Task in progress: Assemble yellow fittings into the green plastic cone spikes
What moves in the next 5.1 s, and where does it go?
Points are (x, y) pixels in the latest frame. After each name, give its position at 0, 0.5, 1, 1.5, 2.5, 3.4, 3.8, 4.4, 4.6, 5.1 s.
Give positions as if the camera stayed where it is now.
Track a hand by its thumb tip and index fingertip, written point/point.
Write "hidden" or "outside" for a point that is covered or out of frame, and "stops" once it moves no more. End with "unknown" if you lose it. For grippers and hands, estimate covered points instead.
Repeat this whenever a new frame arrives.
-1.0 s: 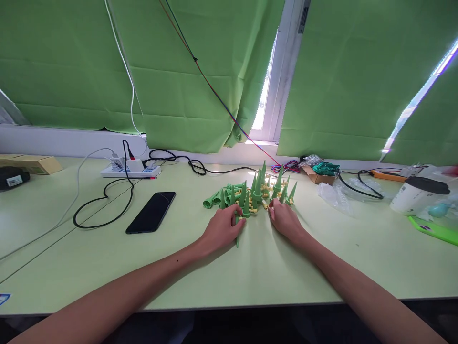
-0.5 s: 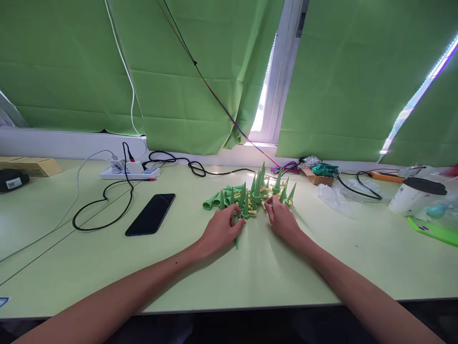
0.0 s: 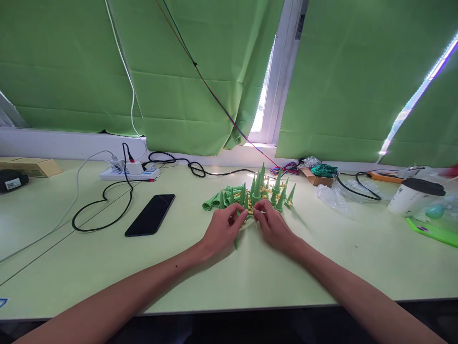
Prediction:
green plastic cone spike: (235, 239) (237, 242) (236, 242) (236, 238) (236, 228) (236, 229) (237, 229) stops
left hand: (248, 212)/(245, 219) (247, 214)/(247, 222) (248, 213)/(247, 221) (242, 209)/(243, 216) (244, 222)/(246, 215) (244, 225)/(244, 221) (246, 224)/(248, 220) (245, 220)/(247, 218) stops
right hand: (256, 211)/(255, 213) (251, 216)/(250, 220) (250, 217)/(247, 218) (251, 215)/(249, 217) (251, 215)/(249, 216) (251, 217)/(248, 219) (252, 215)/(250, 215) (252, 217)/(248, 219) stops

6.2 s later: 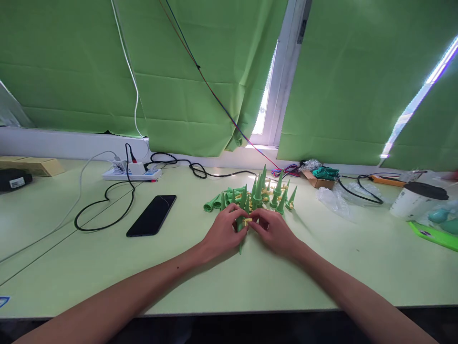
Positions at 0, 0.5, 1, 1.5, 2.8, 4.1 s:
right hand: (251, 222)/(250, 222) (251, 220)/(254, 227) (252, 216)/(258, 229) (251, 219)/(257, 229) (250, 220)/(252, 225) (250, 221)/(251, 223)

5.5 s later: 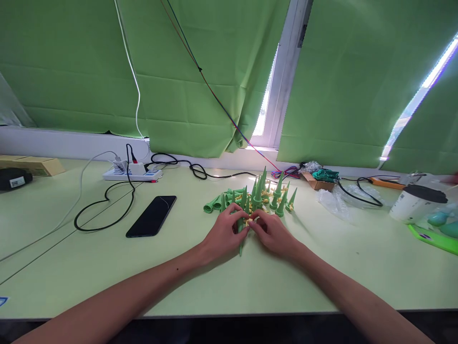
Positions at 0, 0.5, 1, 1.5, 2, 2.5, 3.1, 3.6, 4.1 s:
right hand: (250, 223)/(251, 225) (252, 221)/(259, 231) (251, 223)/(250, 226) (251, 222)/(256, 231) (252, 222)/(252, 227) (252, 222)/(257, 232) (252, 223)/(254, 230) (251, 223)/(250, 224) (252, 223)/(253, 228)

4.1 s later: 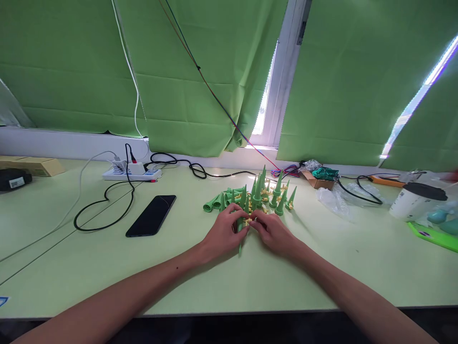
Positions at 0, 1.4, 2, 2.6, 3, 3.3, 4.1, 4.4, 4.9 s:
green plastic cone spike: (240, 230) (240, 229) (241, 226) (245, 225) (249, 232) (250, 231) (252, 230) (261, 221) (301, 189)
left hand: (248, 226)/(250, 222) (248, 223)/(250, 219) (247, 214)/(243, 209) (247, 211)/(245, 217) (246, 224)/(240, 235) (246, 227)/(242, 237) (244, 231)/(243, 240) (251, 234)/(245, 244) (250, 235)/(248, 244)
right hand: (252, 222)/(253, 227) (252, 216)/(251, 225) (249, 230)/(246, 226) (244, 230)/(247, 231) (250, 223)/(256, 234) (252, 223)/(256, 231) (252, 222)/(263, 232) (262, 212)/(272, 225) (310, 179)/(311, 191)

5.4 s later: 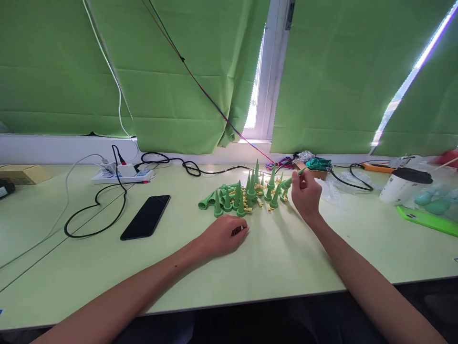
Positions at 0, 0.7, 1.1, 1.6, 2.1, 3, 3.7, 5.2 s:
green plastic cone spike: (288, 184) (280, 186) stops
green plastic cone spike: (240, 206) (240, 206) (240, 206) (240, 206) (240, 206) (243, 209) (243, 219) (290, 208)
green plastic cone spike: (238, 196) (238, 196) (238, 196) (238, 196) (238, 196) (238, 196) (238, 196) (255, 214)
left hand: (246, 230)/(245, 238) (247, 232)/(247, 239) (247, 232)/(246, 240) (247, 233)/(246, 241) (216, 182)/(213, 179) (228, 198)/(223, 202) (224, 189)/(220, 186) (255, 199)/(255, 204)
right hand: (295, 173)/(298, 184) (280, 176)/(285, 184) (277, 179)/(285, 188) (285, 175)/(290, 173) (254, 187)/(252, 189) (243, 197)/(237, 191) (242, 196)/(244, 205) (291, 190)/(291, 196)

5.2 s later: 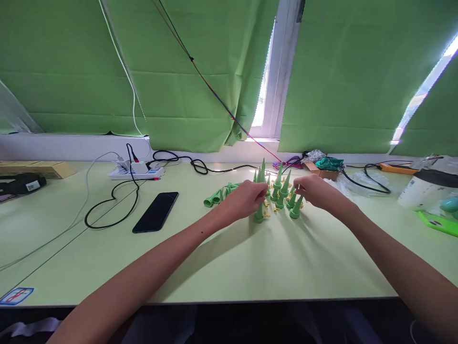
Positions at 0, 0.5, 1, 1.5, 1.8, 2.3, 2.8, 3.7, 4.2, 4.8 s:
green plastic cone spike: (259, 213) (258, 212) (258, 211) (257, 204) (258, 205) (260, 201) (269, 206) stops
left hand: (261, 198)/(260, 203) (259, 195)/(260, 201) (258, 198)/(258, 205) (256, 189)/(256, 196) (259, 190)/(258, 197) (262, 184)/(261, 191) (268, 191)/(275, 196) (245, 185)/(245, 185) (241, 183)/(241, 186) (253, 189)/(262, 182)
right hand: (299, 190)/(299, 196) (297, 194)/(297, 193) (290, 185)/(293, 182) (276, 213)/(277, 214) (274, 208)/(271, 211) (269, 219)/(264, 225) (252, 222)/(247, 221) (240, 217)/(238, 204) (244, 218)/(241, 205) (244, 219)/(241, 206)

